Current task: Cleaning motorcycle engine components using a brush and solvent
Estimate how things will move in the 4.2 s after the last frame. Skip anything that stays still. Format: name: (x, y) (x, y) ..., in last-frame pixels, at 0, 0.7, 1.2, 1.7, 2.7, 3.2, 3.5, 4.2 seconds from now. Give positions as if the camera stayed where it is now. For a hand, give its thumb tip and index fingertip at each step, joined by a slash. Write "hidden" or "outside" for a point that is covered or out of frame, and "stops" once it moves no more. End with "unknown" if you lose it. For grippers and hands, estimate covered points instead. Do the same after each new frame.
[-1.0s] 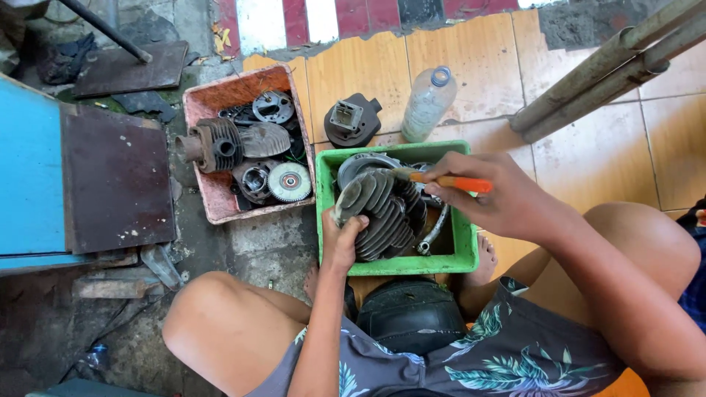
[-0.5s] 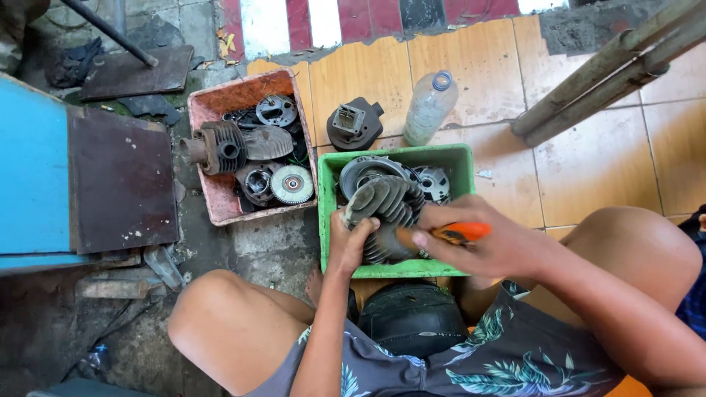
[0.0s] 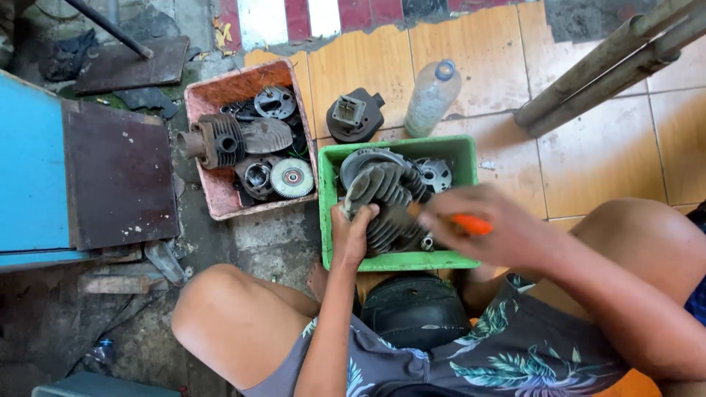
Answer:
finned metal cylinder head: (382, 202) (382, 191) (385, 193) (381, 188) (371, 185) (375, 184) (381, 185) (384, 182)
orange-handled brush: (439, 218) (410, 265) (436, 188) (438, 207) (421, 201) (418, 211) (429, 201) (432, 216)
left hand: (377, 208)/(372, 213) (373, 193)/(373, 197) (384, 191)/(384, 193) (384, 194)/(380, 190) (367, 201)/(364, 198) (372, 202)/(364, 199) (379, 207)/(369, 200) (370, 198)/(368, 194)
right hand: (423, 226)/(427, 235) (403, 272)/(409, 275) (419, 212)/(432, 217) (416, 198)/(420, 213) (408, 208)/(402, 212) (408, 215)/(409, 219) (418, 208)/(416, 209) (424, 219)/(422, 226)

